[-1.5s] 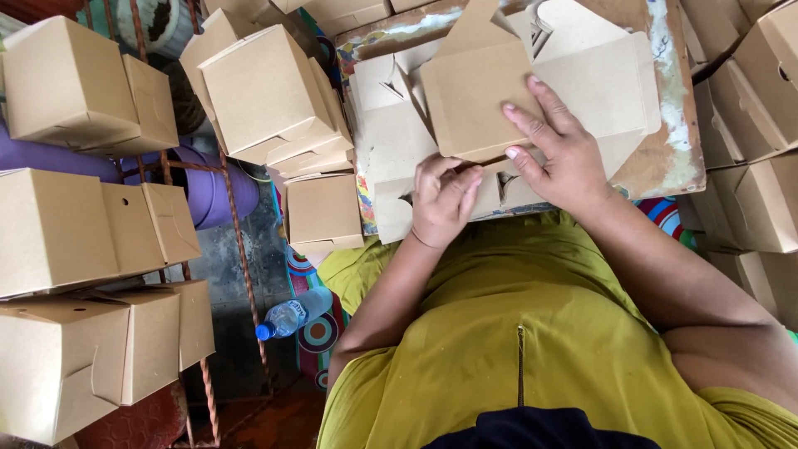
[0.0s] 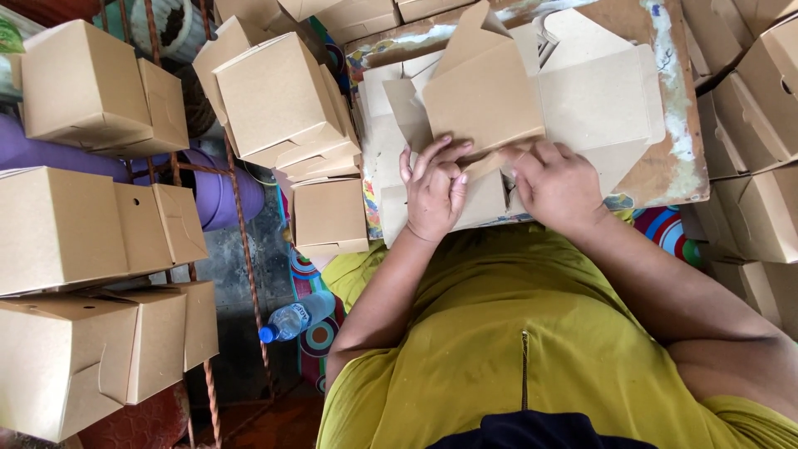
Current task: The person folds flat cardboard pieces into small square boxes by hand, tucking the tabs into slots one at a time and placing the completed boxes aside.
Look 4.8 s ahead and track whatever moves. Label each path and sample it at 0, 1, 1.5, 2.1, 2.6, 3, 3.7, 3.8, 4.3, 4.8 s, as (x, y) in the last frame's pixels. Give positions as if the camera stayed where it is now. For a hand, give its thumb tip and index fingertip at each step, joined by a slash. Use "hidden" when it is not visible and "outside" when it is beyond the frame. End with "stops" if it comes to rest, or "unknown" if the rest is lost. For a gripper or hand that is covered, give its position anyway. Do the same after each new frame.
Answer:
brown cardboard box: (481, 95) (466, 96) (465, 96) (470, 96) (477, 91) (497, 99) (498, 116) (508, 121) (524, 129) (509, 144)
left hand: (466, 174)/(460, 178) (470, 158)/(468, 161) (452, 167)/(460, 151) (444, 165)/(449, 162) (461, 156)/(473, 157) (491, 181)/(488, 169) (450, 172)/(421, 118) (473, 193)/(441, 124) (461, 201)/(463, 173) (450, 195)/(428, 174)
right hand: (516, 171)/(510, 154) (512, 147)/(499, 125) (518, 137)/(499, 117) (519, 112)/(527, 68) (505, 101)/(509, 58) (531, 122)/(532, 84) (525, 154)/(544, 87) (534, 154)/(549, 97) (561, 153)/(550, 122) (540, 188)/(544, 150)

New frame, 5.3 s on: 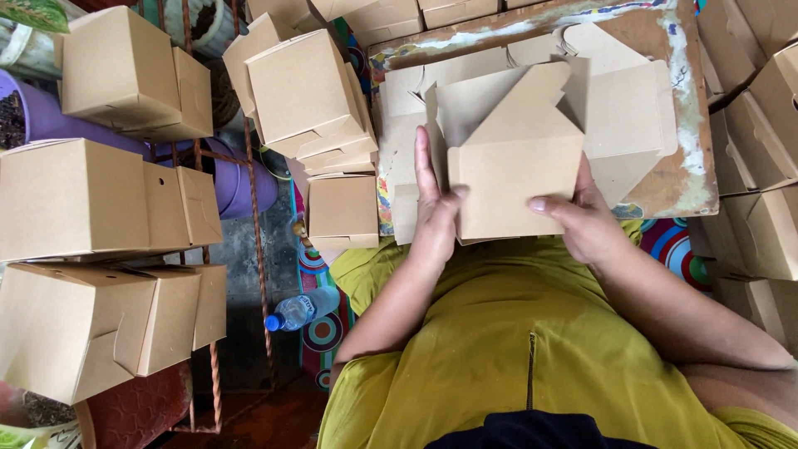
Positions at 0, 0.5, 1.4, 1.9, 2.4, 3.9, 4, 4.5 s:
brown cardboard box: (511, 162) (513, 153) (505, 244) (496, 244) (495, 247) (511, 261) (516, 263) (501, 261)
left hand: (466, 186)/(417, 126) (466, 168)/(444, 111) (476, 271)/(424, 205) (468, 259)/(421, 199) (447, 259)/(442, 216) (459, 247)/(456, 218) (458, 249)/(454, 219) (474, 243)/(433, 190)
right hand: (535, 202)/(549, 141) (525, 186)/(550, 123) (556, 205)/(558, 145) (509, 267)/(510, 222) (505, 265)/(499, 238) (562, 204)/(578, 152) (562, 206)/(561, 160) (520, 225)/(506, 214)

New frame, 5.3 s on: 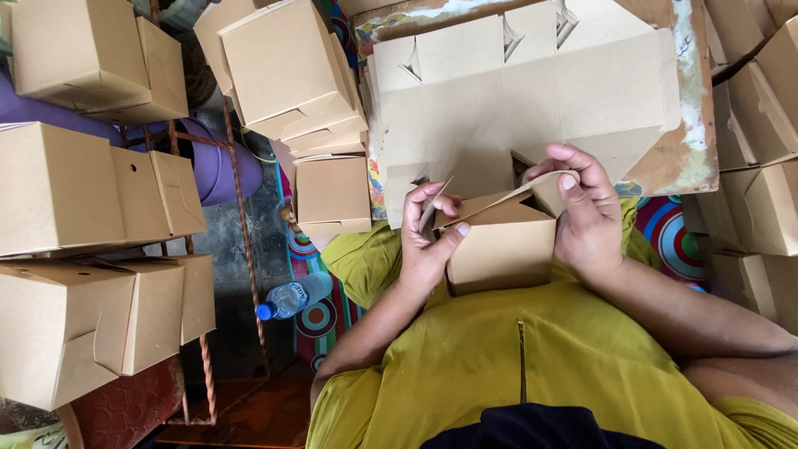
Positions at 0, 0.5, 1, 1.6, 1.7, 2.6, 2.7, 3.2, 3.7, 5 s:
left hand: (470, 225)/(438, 183) (459, 220)/(431, 183) (468, 243)/(451, 195) (474, 245)/(455, 200) (472, 242)/(454, 199) (480, 245)/(455, 210) (481, 245)/(457, 212) (484, 254)/(452, 211) (490, 259)/(456, 207) (498, 242)/(469, 194)
right hand: (561, 177)/(549, 151) (529, 200)/(530, 158) (527, 220)/(508, 214) (515, 234)/(512, 226) (511, 232)/(512, 226) (508, 231)/(516, 226) (507, 229)/(511, 225) (537, 262)/(520, 236) (535, 262)/(533, 237) (521, 230)/(525, 236)

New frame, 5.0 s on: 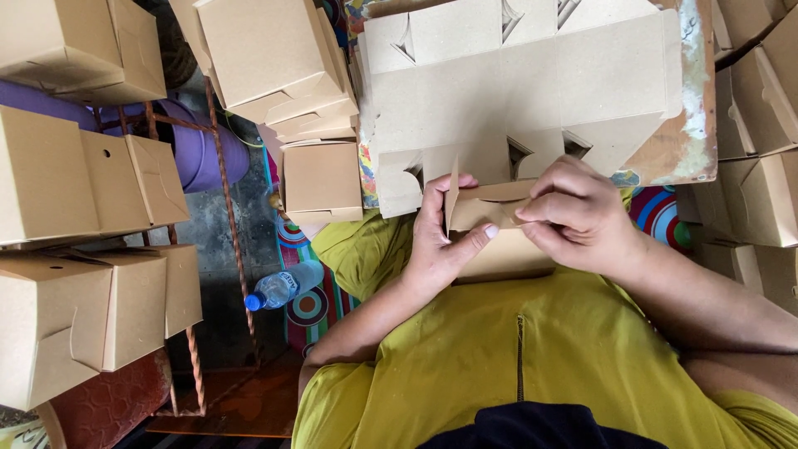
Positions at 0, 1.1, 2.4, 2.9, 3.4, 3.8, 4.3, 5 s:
brown cardboard box: (501, 229) (502, 226) (499, 229) (503, 230) (504, 227) (509, 221) (327, 193) (320, 168)
left hand: (496, 228)/(466, 178) (489, 226)/(459, 174) (428, 229)/(460, 217) (465, 225)/(499, 198) (493, 215)/(484, 170) (492, 231)/(467, 173) (290, 204)/(254, 169) (325, 211)/(314, 188)
right hand: (520, 216)/(524, 222) (513, 231)/(512, 214) (511, 225)/(514, 210) (518, 204)/(513, 194) (515, 200)/(519, 196) (519, 202)/(523, 166) (536, 193)/(535, 150) (597, 180)/(609, 150)

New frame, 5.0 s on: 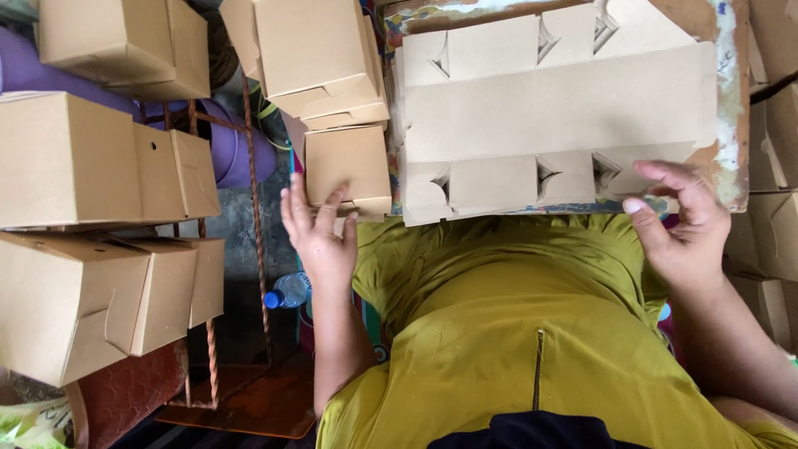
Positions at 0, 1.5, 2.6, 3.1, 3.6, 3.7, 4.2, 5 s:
brown cardboard box: (348, 170) (369, 165) stops
flat die-cut cardboard blank: (556, 111) (570, 118) (609, 106) (614, 107) (603, 99) (603, 101) (585, 103) (613, 131)
left hand: (352, 212)/(344, 188) (487, 174)/(444, 131) (495, 196)/(464, 146) (492, 180)/(488, 180) (470, 176)/(467, 176) (475, 178)/(471, 174) (464, 182)/(466, 179) (539, 236)/(553, 189)
right hand: (629, 199)/(644, 170) (711, 139)/(709, 143) (739, 143)/(793, 114) (730, 150)/(795, 116) (755, 150)/(785, 119) (751, 149)/(765, 130) (731, 77)/(750, 76) outside/(794, 102)

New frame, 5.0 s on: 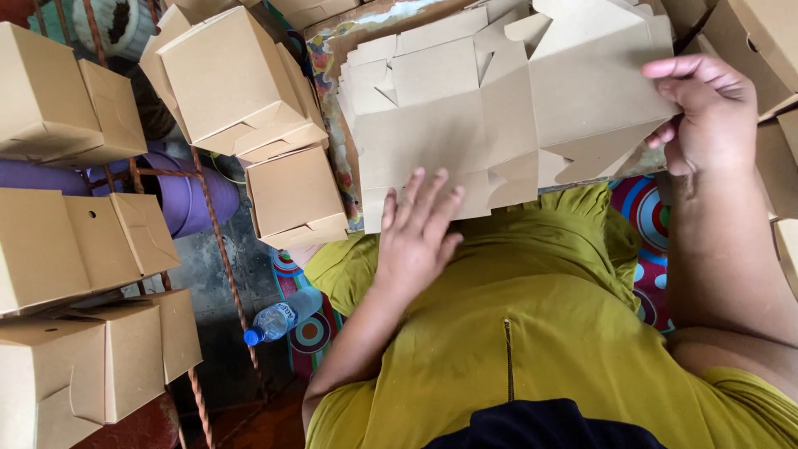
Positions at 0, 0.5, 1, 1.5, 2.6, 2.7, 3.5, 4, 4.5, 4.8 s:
flat die-cut cardboard blank: (511, 120) (506, 118) (491, 110) (491, 99) (486, 100) (486, 100) (484, 101) (495, 106) (491, 111) (474, 113)
left hand: (463, 232)/(457, 189) (401, 188)/(407, 190) (418, 162)/(411, 176) (450, 161)/(450, 174) (467, 156)/(460, 166) (467, 164)/(463, 167) (455, 158)/(459, 166) (471, 162)/(470, 164) (459, 165)/(458, 168) (458, 165)/(456, 172)
right hand: (666, 82)/(652, 68) (628, 128)/(667, 37) (542, 155)/(518, 154) (492, 152)/(495, 153) (483, 154)/(489, 153) (484, 152)/(492, 152) (484, 153)/(479, 155) (485, 166)/(465, 151) (601, 146)/(611, 112) (499, 147)/(496, 157)

